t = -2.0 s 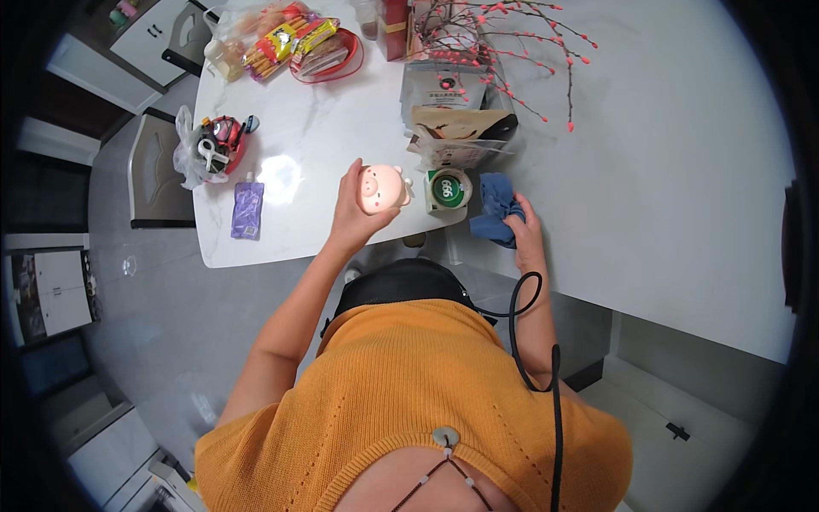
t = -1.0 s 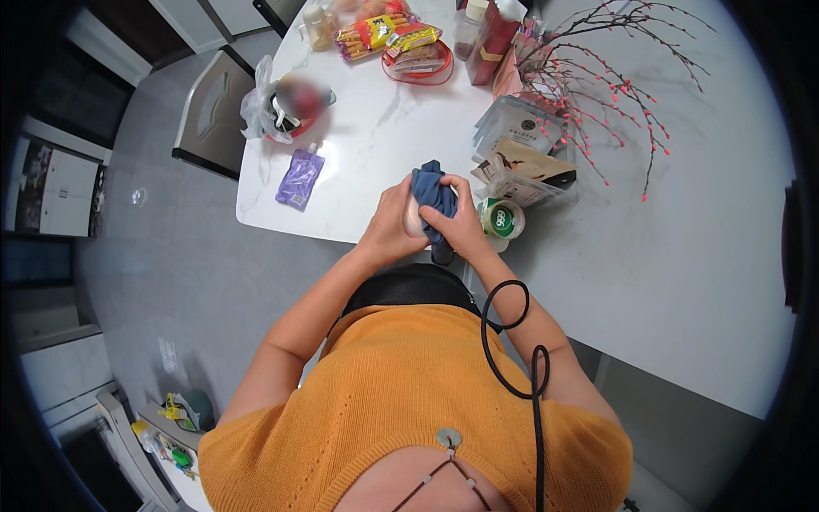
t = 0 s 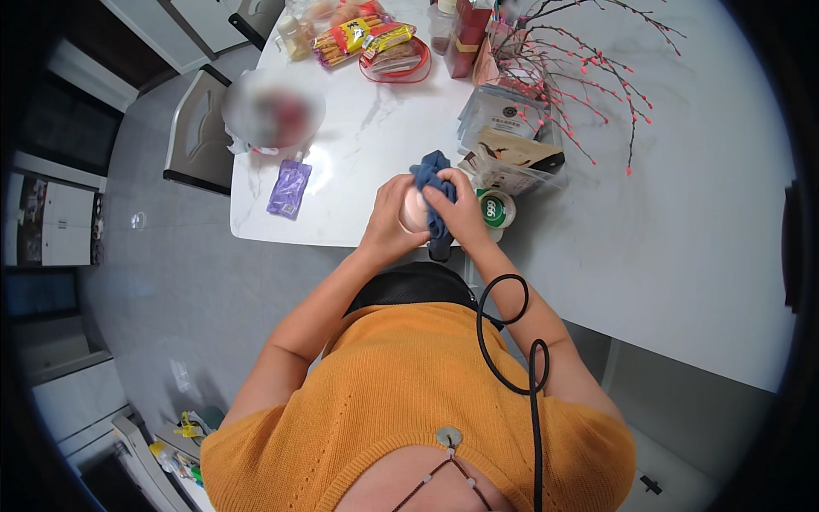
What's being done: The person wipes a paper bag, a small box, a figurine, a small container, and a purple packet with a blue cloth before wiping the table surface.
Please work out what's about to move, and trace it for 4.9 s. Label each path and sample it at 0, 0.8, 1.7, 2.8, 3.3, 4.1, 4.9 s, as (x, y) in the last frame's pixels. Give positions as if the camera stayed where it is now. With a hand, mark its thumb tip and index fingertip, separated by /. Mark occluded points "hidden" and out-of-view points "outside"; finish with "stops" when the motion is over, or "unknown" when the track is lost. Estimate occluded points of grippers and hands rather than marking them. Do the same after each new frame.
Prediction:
pink pig figurine: (415, 210) (423, 205) (431, 211) (405, 180) (421, 190) (378, 207) (378, 206)
blue cloth: (435, 192) (453, 206) (457, 204) (437, 192) (451, 214) (480, 272) (512, 260)
roll of clear tape: (495, 209) (495, 209) (495, 209) (495, 209) (495, 209) (495, 209) (465, 204)
left hand: (427, 229)/(414, 178) (432, 232)/(411, 173) (433, 215)/(420, 182) (391, 173)/(408, 170) (411, 189)/(413, 186) (379, 210)/(371, 212) (451, 226)/(451, 220)
right hand: (427, 197)/(436, 183) (465, 185)/(455, 180) (461, 191)/(462, 175) (441, 207)/(444, 184) (452, 196)/(452, 185) (480, 260)/(482, 249) (516, 247)/(520, 238)

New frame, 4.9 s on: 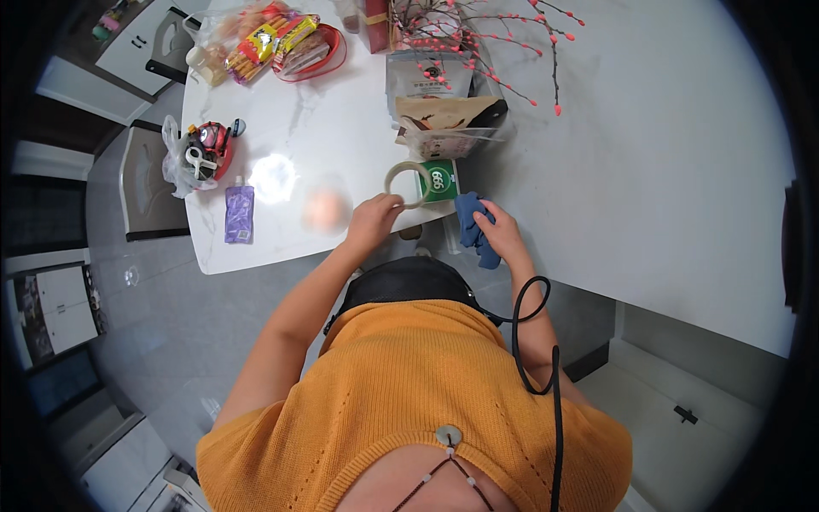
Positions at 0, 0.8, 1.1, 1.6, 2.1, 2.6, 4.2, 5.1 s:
blue cloth: (476, 228) (465, 211) (458, 220) (411, 198) (398, 197) (436, 191) (469, 238) (460, 229)
roll of clear tape: (407, 184) (359, 193) stops
small green 999 box: (438, 180) (437, 183) (426, 197) (404, 185) (394, 187) (403, 192) (432, 193) (440, 182)
left hand: (401, 208)/(400, 203) (423, 209)/(415, 160) (419, 225)/(407, 180) (409, 219)/(392, 173) (403, 221)/(389, 175) (399, 226)/(380, 172) (422, 222)/(408, 174) (376, 222)/(367, 201)
right hand: (477, 214)/(481, 202) (464, 189)/(467, 180) (455, 200)/(456, 191) (427, 219)/(419, 202) (412, 214)/(405, 195) (435, 184)/(428, 170) (466, 221)/(472, 210) (458, 215)/(460, 205)

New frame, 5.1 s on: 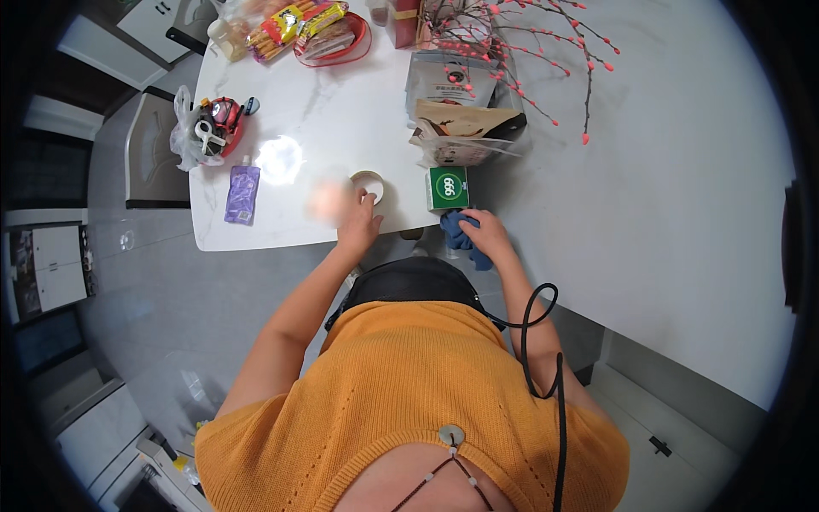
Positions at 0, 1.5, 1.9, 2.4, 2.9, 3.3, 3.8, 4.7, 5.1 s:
pink pig figurine: (329, 201) (329, 201) (329, 201) (329, 201) (329, 201) (329, 201) (329, 201) (364, 207) (383, 215)
blue cloth: (462, 237) (445, 238) (440, 229) (449, 236) (456, 238) (456, 237) (447, 256) stops
roll of clear tape: (367, 188) (409, 190) (414, 183) (396, 186) (454, 185) stops
left hand: (379, 219)/(373, 197) (395, 214)/(395, 191) (403, 212)/(402, 188) (390, 204)/(388, 198) (442, 206)/(442, 198) (405, 204)/(403, 189) (352, 217)/(330, 191) (367, 223)/(356, 190) (383, 231)/(375, 200)
right hand: (462, 222)/(465, 212) (439, 216)/(481, 186) (441, 210)/(480, 182) (448, 220)/(484, 192) (453, 223)/(475, 192) (456, 221)/(474, 189) (439, 240)/(453, 228) stops

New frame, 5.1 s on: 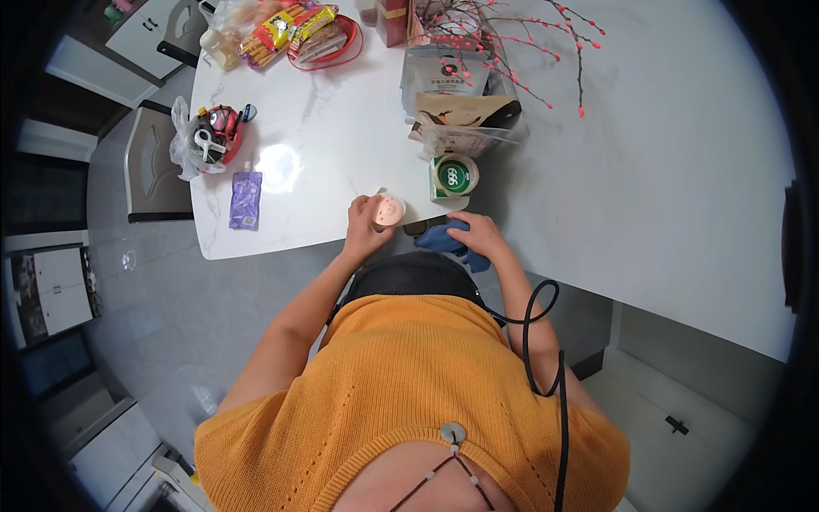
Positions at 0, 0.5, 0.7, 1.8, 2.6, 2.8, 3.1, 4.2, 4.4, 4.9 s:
pink pig figurine: (388, 210) (394, 207) (393, 209) (458, 174) stops
blue cloth: (450, 242) (437, 248) (427, 245) (466, 228) (462, 224) (462, 225) (456, 235) (387, 197) (350, 193) (367, 118)
left hand: (389, 226)/(378, 197) (394, 224)/(383, 195) (395, 228)/(384, 194) (448, 200)/(457, 149) (449, 185)/(446, 154) (437, 184)/(433, 156) (368, 203)/(367, 195) (266, 227)/(265, 220) (254, 226)/(247, 219) (255, 220)/(249, 224)
right hand: (451, 232)/(453, 217) (418, 237)/(419, 202) (410, 235)/(411, 197) (470, 220)/(483, 177) (467, 216)/(485, 173) (470, 216)/(484, 183) (475, 223)/(478, 213) (375, 205)/(397, 175) (341, 218)/(343, 183) (367, 125)/(380, 102)

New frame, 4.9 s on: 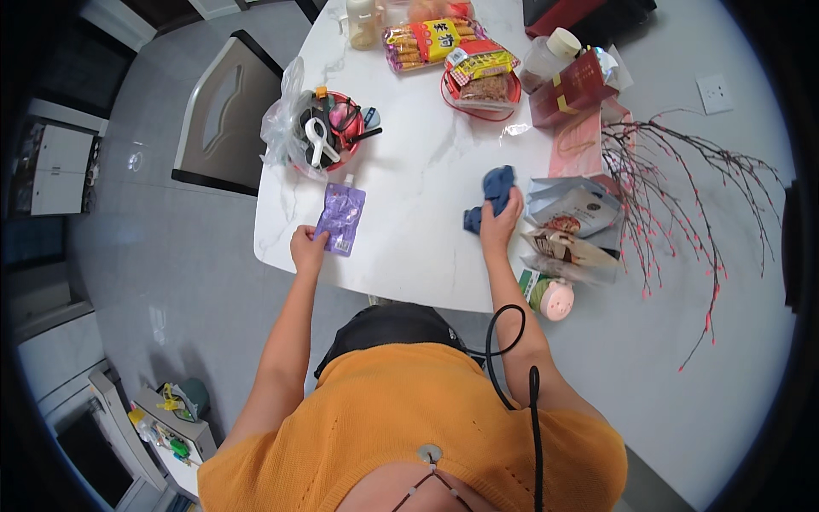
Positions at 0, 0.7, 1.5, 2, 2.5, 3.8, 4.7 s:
blue cloth: (493, 196) (395, 203) (270, 248) (376, 195) (286, 259) (495, 225) (416, 231)
purple spout pouch: (339, 219) (314, 242) (237, 264) (241, 264) (242, 250) (311, 222) (313, 231)
left hand: (326, 234)/(316, 234) (299, 257)/(294, 258) (230, 274)/(229, 274) (234, 275)/(234, 274) (235, 260)/(234, 260) (292, 232)/(289, 231) (294, 238)/(293, 239)
right hand: (489, 202)/(511, 188) (415, 228)/(391, 208) (287, 260)/(270, 241) (373, 218)/(379, 195) (307, 280)/(288, 269) (478, 233)/(500, 217) (420, 267)/(416, 242)

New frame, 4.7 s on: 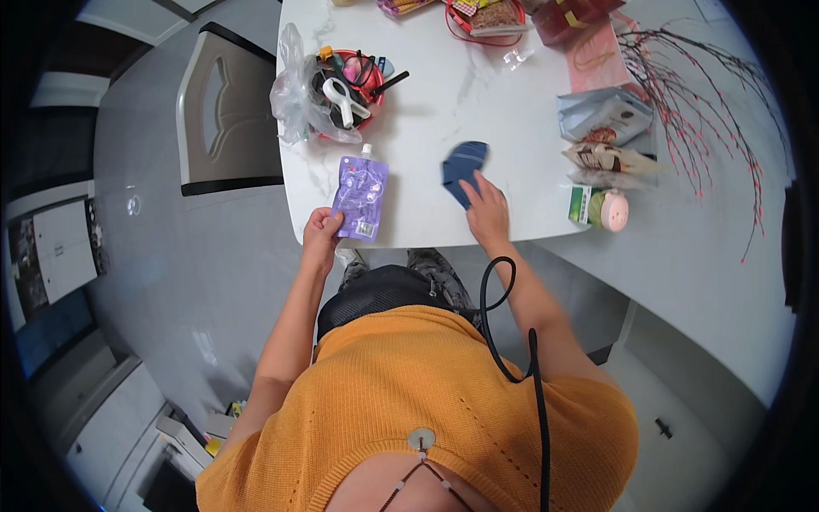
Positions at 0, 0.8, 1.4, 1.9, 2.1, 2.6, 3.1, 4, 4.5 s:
blue cloth: (463, 170) (286, 232) (364, 215) stops
purple spout pouch: (360, 198) (249, 240) (265, 220) (309, 210) (364, 205) (567, 193) (571, 174) (579, 174) (579, 174)
left hand: (338, 213)/(337, 214) (237, 256)/(237, 254) (249, 236)/(248, 233) (288, 219)/(284, 217) (330, 209)/(327, 203) (385, 187)/(385, 185) (402, 183)/(401, 181) (341, 179)/(342, 177) (298, 204)/(300, 202)
right hand: (475, 206)/(465, 182) (305, 252)/(287, 241) (380, 221)/(384, 201) (333, 201)/(336, 198) (390, 197)/(389, 201) (573, 207)/(568, 208) (575, 190)/(574, 187) (430, 145)/(427, 141) (382, 117)/(380, 115)

